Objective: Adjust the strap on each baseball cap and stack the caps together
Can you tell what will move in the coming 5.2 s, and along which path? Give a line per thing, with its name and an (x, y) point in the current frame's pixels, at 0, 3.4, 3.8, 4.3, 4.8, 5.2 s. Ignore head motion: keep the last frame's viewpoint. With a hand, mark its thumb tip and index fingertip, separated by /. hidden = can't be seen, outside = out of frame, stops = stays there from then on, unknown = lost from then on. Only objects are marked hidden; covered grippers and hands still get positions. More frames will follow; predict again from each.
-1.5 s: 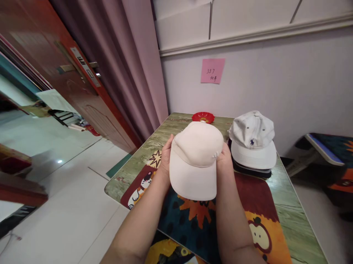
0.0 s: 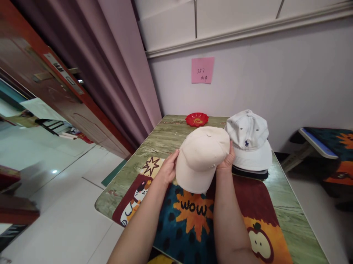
beige baseball cap: (202, 155) (164, 146) (162, 142) (232, 102) (236, 132) (227, 123)
left hand: (179, 150)/(184, 153) (172, 150)/(181, 147) (163, 139)/(169, 134) (179, 159)/(181, 161) (177, 167)/(179, 167) (177, 168)/(180, 167)
right hand: (229, 140)/(220, 134) (206, 135)/(206, 134) (191, 162)/(190, 156) (257, 135)/(260, 134) (262, 154)/(272, 158) (234, 139)/(270, 129)

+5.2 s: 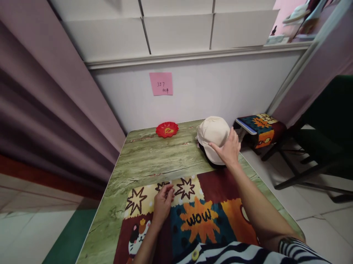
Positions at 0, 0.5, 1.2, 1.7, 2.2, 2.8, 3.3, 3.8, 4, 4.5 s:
beige baseball cap: (214, 137) (213, 138) (218, 142) (218, 142) (218, 142) (218, 142) (213, 140) (203, 134) (184, 155) (163, 176)
left hand: (174, 189)/(174, 187) (173, 190)/(174, 188) (175, 186)/(174, 187) (172, 157)/(167, 135) (169, 155)/(161, 134) (172, 185)/(172, 172) (174, 202)/(174, 190) (176, 196)/(176, 187) (154, 171)/(172, 169) (163, 171)/(162, 169)
right hand: (212, 143)/(232, 129) (213, 147)/(232, 138) (213, 157)/(217, 145) (189, 151)/(189, 127) (193, 149)/(190, 126) (203, 140)/(204, 132) (209, 127)/(214, 126) (213, 127)/(220, 124) (204, 143)/(211, 138) (185, 183)/(186, 180)

